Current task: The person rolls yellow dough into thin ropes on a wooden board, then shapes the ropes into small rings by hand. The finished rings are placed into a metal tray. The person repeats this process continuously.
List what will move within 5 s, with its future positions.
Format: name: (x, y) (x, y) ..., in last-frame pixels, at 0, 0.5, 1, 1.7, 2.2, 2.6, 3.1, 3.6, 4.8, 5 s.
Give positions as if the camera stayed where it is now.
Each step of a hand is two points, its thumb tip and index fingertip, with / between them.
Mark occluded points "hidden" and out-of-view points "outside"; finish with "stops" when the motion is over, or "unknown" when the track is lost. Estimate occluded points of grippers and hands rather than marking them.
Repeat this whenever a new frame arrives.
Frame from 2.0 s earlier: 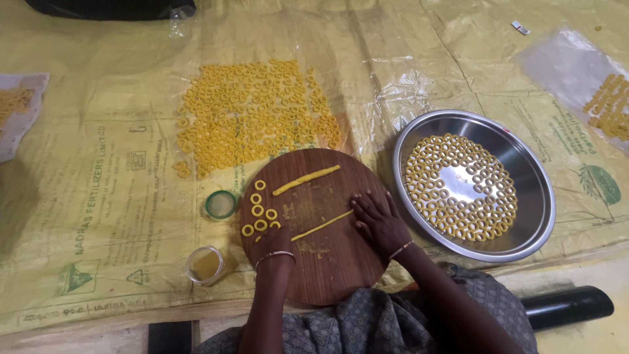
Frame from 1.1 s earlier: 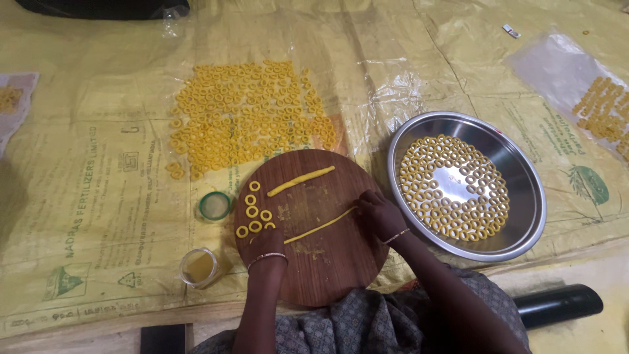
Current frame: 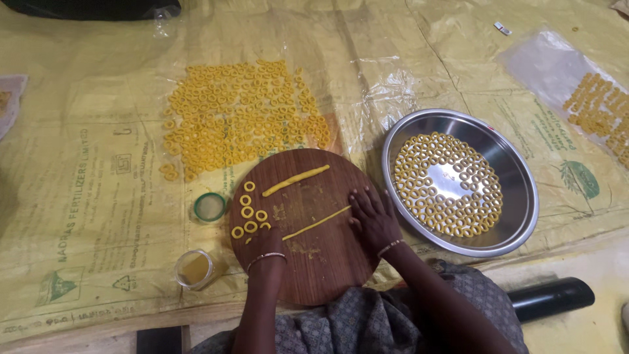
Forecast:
left hand: (271, 245)/(273, 237) (272, 242)/(273, 237) (271, 247)/(273, 238) (270, 245)/(273, 238) (264, 263)/(265, 254) (264, 260)/(265, 255) (266, 256)/(266, 253) stops
right hand: (353, 221)/(353, 196) (356, 217)/(357, 191) (359, 218)/(358, 193) (368, 212)/(371, 202) (358, 235)/(356, 211) (347, 236)/(350, 208) (353, 234)/(354, 208) (360, 239)/(363, 214) (368, 225)/(370, 201) (384, 211)/(379, 199)

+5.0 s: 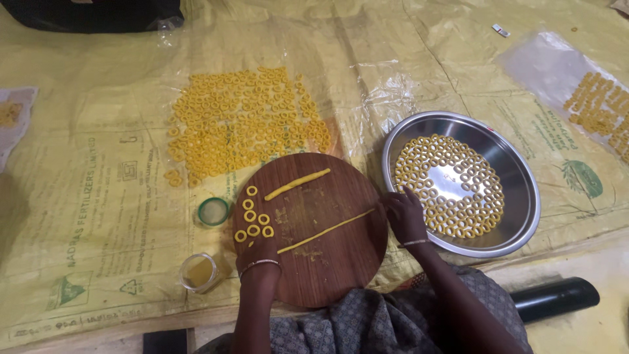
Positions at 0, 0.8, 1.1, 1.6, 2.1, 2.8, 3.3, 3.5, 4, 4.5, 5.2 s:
thin yellow dough rope: (326, 231) (340, 220) (337, 214) (322, 219) (324, 218) (330, 211) (330, 206) (333, 203) stops
small yellow dough ring: hidden hidden hidden hidden hidden hidden hidden hidden (317, 241) (317, 246) (306, 250)
left hand: (270, 256)/(269, 253) (299, 249)/(299, 247) (301, 247)/(302, 245) (302, 241)/(300, 241) (299, 228)/(300, 229) (312, 228)/(311, 222) (313, 225)/(311, 224) (313, 225)/(313, 225) (317, 230)/(317, 226) (319, 239)/(316, 232) (308, 233)/(305, 231)
right hand: (386, 211)/(381, 199) (385, 182)/(383, 178) (375, 176)/(371, 173) (350, 194)/(347, 185) (321, 260)/(318, 256) (336, 238)/(334, 231) (327, 237)/(326, 230) (326, 238)/(324, 234) (325, 238)/(321, 233) (325, 240)/(318, 228) (326, 244)/(321, 231)

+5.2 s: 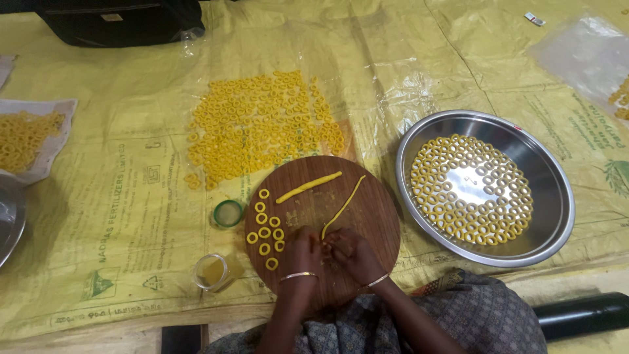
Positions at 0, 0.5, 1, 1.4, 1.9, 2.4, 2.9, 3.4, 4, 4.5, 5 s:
small yellow dough ring: hidden hidden hidden hidden hidden hidden (326, 245) (324, 246) (320, 239) (316, 241) (313, 241)
left hand: (316, 239)/(312, 238) (305, 254)/(307, 253) (309, 262)/(312, 259) (315, 237)/(327, 246) (322, 230)/(319, 228) (324, 231)/(329, 231) (325, 234)/(331, 235) (325, 239)/(327, 236) (325, 239)/(324, 233) (322, 239)/(316, 235) (316, 240)/(314, 233)
right hand: (334, 251)/(328, 238) (337, 238)/(334, 233) (341, 233)/(338, 229) (338, 241)/(334, 235) (346, 242)/(345, 233) (336, 239)/(333, 236) (334, 241)/(331, 235) (340, 238)/(332, 228) (334, 246)/(329, 238) (336, 247)/(327, 238) (333, 248)/(326, 234)

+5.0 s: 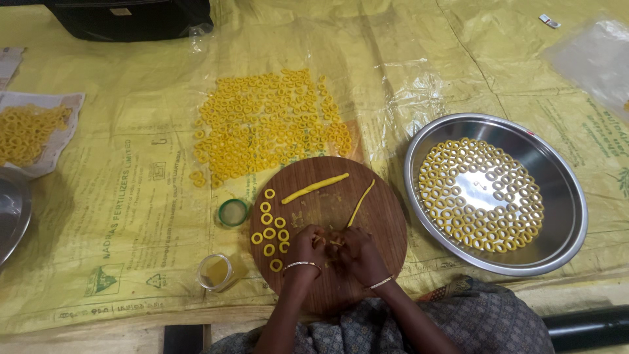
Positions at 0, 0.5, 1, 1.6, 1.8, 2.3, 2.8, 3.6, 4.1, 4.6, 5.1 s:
thin yellow dough rope: (360, 203) (357, 203) (357, 202) (356, 208) (352, 212) (353, 217) (358, 216) (366, 212) stops
left hand: (323, 241)/(320, 234) (321, 239)/(323, 236) (324, 239)/(322, 234) (329, 226)/(338, 247) (336, 230)/(341, 234) (340, 229)/(345, 231) (345, 231)/(349, 234) (342, 241)/(336, 234) (331, 230)/(329, 225) stops
right hand: (340, 251)/(334, 236) (343, 245)/(338, 237) (346, 241)/(343, 233) (342, 257)/(336, 241) (345, 258)/(340, 247) (357, 240)/(352, 234) (353, 240)/(351, 235) (349, 248)/(345, 236) (363, 234)/(360, 229) stops

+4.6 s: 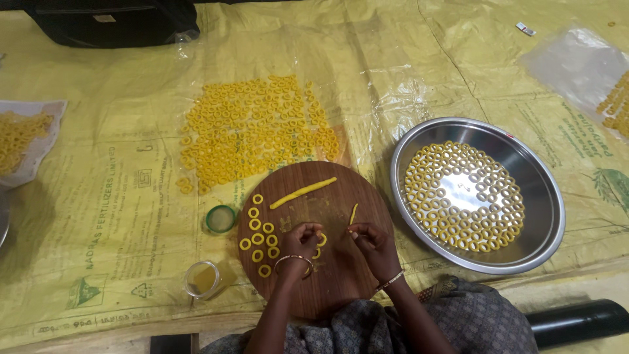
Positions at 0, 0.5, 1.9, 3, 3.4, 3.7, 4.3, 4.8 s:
thin yellow dough rope: (353, 215) (353, 215) (354, 215) (355, 217) (348, 230) (331, 233) (336, 238) (338, 235)
small yellow dough ring: (320, 239) (319, 238) (320, 235) (309, 234) (303, 229) stops
left hand: (318, 234)/(321, 229) (318, 233)/(320, 231) (316, 227)/(318, 227) (310, 236)/(309, 230) (327, 234)/(335, 247) (327, 229)/(331, 237) (333, 230)/(337, 231) (336, 235)/(337, 239)
right hand: (354, 235)/(350, 231) (354, 235)/(351, 230) (355, 234)/(352, 229) (354, 234)/(353, 229) (353, 235)/(351, 227) (340, 256)/(339, 247) (351, 240)/(349, 233) (345, 241)/(343, 236)

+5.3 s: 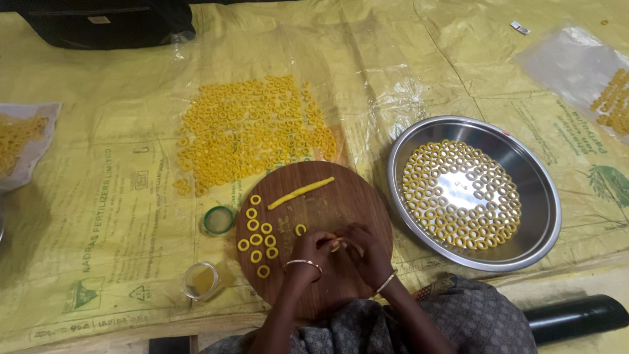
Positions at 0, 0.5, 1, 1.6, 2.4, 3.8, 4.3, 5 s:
thin yellow dough rope: (339, 242) (339, 242) (335, 260) (334, 261) (345, 262) (347, 263) (353, 246) (343, 230)
left hand: (337, 241)/(334, 239) (324, 236)/(325, 235) (327, 233)/(326, 231) (331, 234)/(331, 229) (334, 240)/(333, 232) (332, 238)/(333, 234) (325, 237)/(324, 230) (330, 225)/(342, 236)
right hand: (344, 245)/(339, 232) (344, 250)/(340, 239) (340, 242)/(335, 239) (338, 241)/(335, 241) (344, 241)/(340, 245) (343, 240)/(338, 241) (351, 232)/(350, 228) (359, 234)/(355, 226)

